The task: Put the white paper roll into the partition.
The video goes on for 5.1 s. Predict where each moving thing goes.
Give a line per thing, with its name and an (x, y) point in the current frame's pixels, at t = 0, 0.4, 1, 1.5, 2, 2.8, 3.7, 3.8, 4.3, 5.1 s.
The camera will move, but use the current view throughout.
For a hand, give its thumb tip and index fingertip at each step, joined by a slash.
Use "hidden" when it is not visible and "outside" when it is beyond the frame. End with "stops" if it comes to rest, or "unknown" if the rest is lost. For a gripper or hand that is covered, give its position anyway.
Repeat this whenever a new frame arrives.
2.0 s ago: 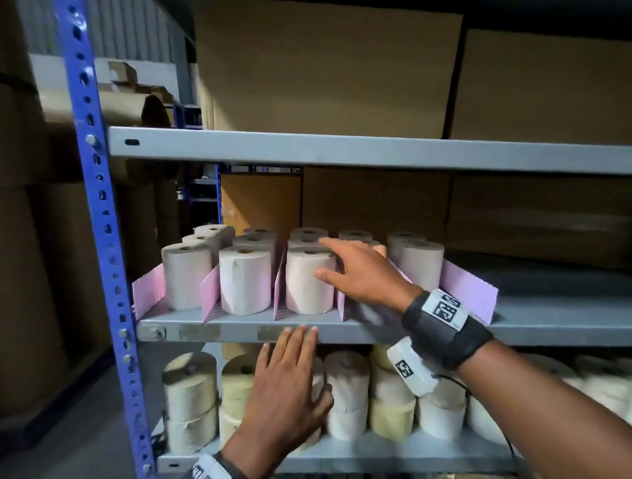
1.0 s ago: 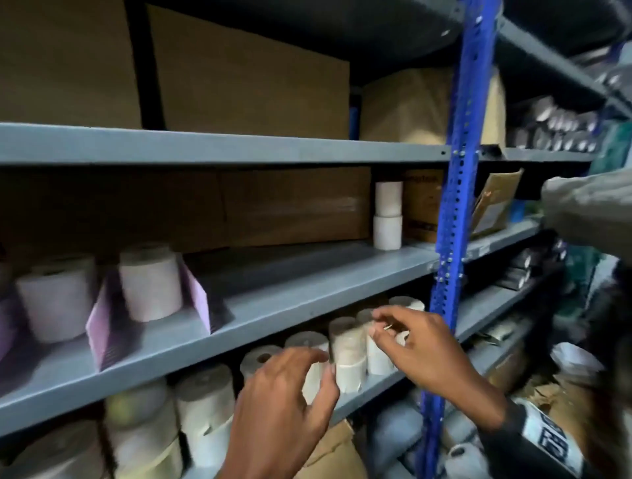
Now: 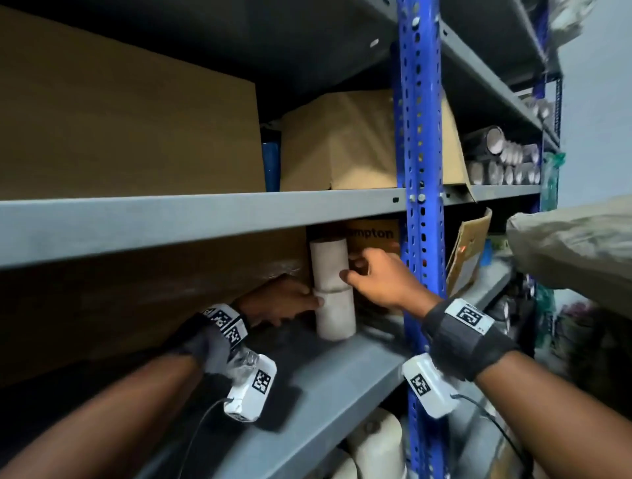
white paper roll: (329, 264) (328, 266) (334, 270) (346, 321) hidden hidden hidden hidden hidden hidden
left hand: (325, 302)/(308, 314) (334, 286)/(337, 271) (342, 298)/(345, 268) (362, 375)/(354, 332) unknown
right hand: (341, 275)/(352, 266) (325, 253)/(333, 232) (328, 265)/(329, 241) (346, 312)/(340, 264) unknown

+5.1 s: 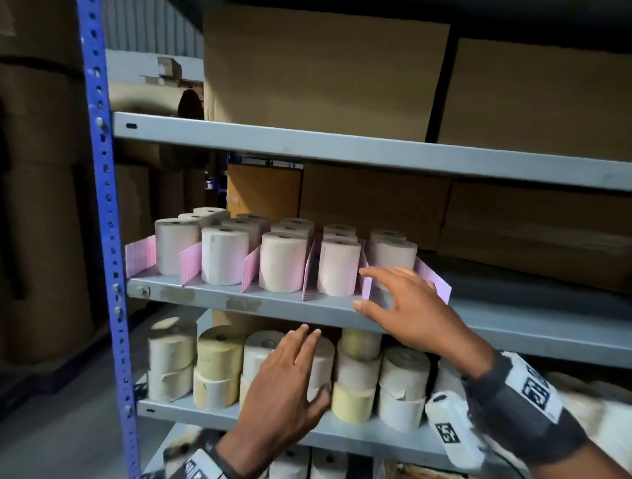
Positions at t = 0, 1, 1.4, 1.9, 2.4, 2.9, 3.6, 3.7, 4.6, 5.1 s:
white paper roll: outside outside outside outside outside outside outside outside (520, 391) (437, 302)
left hand: (331, 376)/(317, 318) outside outside outside outside outside outside outside (522, 470)/(484, 382) (457, 468)/(428, 380)
right hand: (354, 297)/(357, 267) outside outside outside outside outside outside outside (547, 406)/(516, 345) (436, 293)/(427, 270)

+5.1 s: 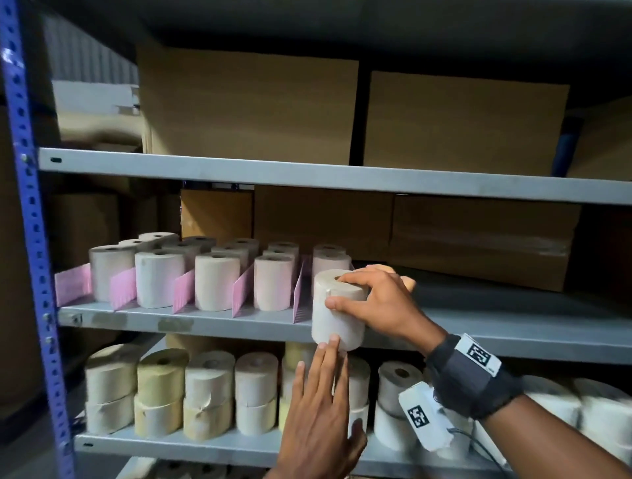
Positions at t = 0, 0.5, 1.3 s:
white paper roll: (338, 309) (334, 293) (332, 291)
left hand: (357, 467)/(341, 385) (359, 393)/(337, 346) (352, 391)/(335, 333)
right hand: (330, 300)/(335, 280) (327, 283)/(331, 266) (325, 279)/(331, 265)

